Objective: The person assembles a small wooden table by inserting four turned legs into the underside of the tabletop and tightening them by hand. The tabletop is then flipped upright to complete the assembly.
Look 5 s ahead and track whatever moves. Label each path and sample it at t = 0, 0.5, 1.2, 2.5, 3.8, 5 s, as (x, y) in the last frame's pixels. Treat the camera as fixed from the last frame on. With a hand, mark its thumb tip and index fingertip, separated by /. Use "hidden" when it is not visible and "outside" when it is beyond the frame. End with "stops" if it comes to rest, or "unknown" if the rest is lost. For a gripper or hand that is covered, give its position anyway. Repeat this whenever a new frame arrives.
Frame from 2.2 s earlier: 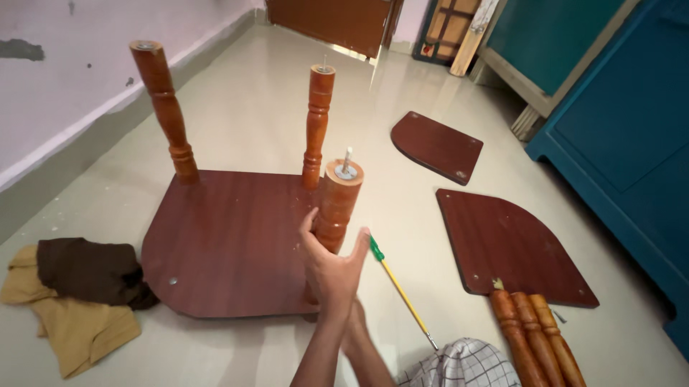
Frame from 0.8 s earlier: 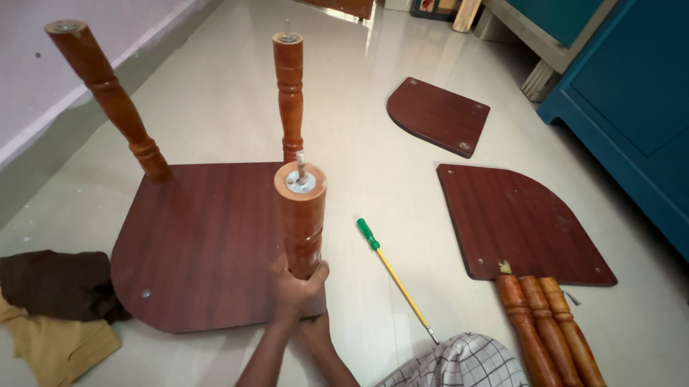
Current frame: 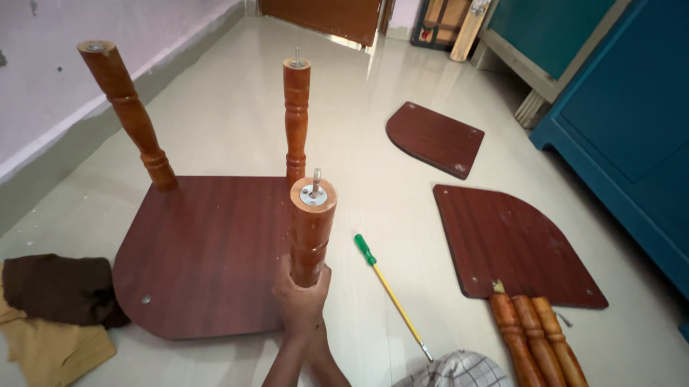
turned wooden leg with bolt: (309, 250) (310, 247) (298, 251) (293, 257) (291, 263) (309, 255)
left hand: (328, 264)/(304, 253) (327, 273)/(317, 261) (245, 305)/(239, 285) (310, 310)/(308, 290) (285, 341)/(260, 335) (316, 317)/(304, 303)
right hand: (280, 317)/(291, 290) (283, 322)/(295, 293) (291, 338)/(302, 296) (288, 342)/(297, 305) (302, 241)/(314, 140) (279, 312)/(303, 285)

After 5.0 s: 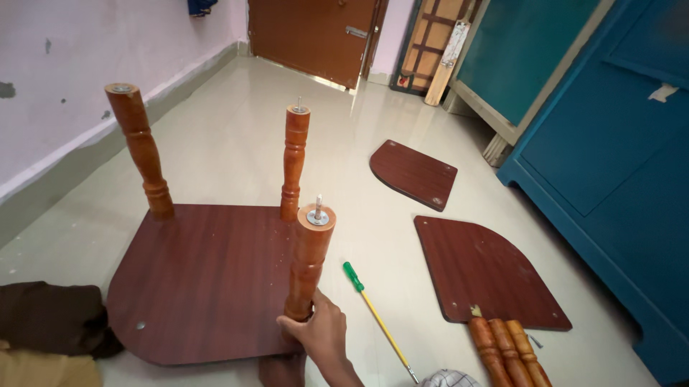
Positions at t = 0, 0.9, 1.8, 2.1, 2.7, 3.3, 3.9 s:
turned wooden leg with bolt: (307, 271) (311, 268) (307, 279) (302, 263) (292, 283) stops
left hand: (308, 333)/(296, 320) (305, 338)/(292, 324) (299, 329)/(291, 318) (297, 335)/(290, 323) (378, 361)/(374, 359) (449, 307)/(421, 303) (420, 282)/(416, 286)
right hand: (280, 323)/(302, 298) (285, 311)/(306, 288) (288, 326)/(300, 299) (286, 317)/(306, 272) (552, 318)/(556, 315) (544, 310)/(565, 321) (551, 300)/(553, 326)

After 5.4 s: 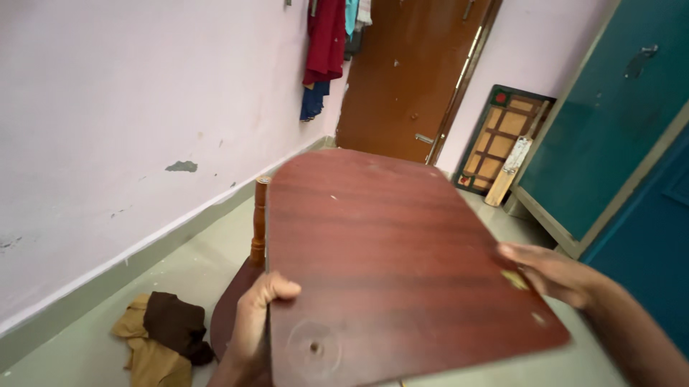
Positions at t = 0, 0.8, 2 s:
reddish-brown wooden panel with yellow sticker: (388, 263) (332, 239) (302, 238)
left hand: (287, 290)/(307, 287) (334, 295)/(308, 259) (333, 286)/(330, 271)
right hand: (505, 249)/(501, 258) (366, 189)/(376, 201) (401, 221)/(408, 211)

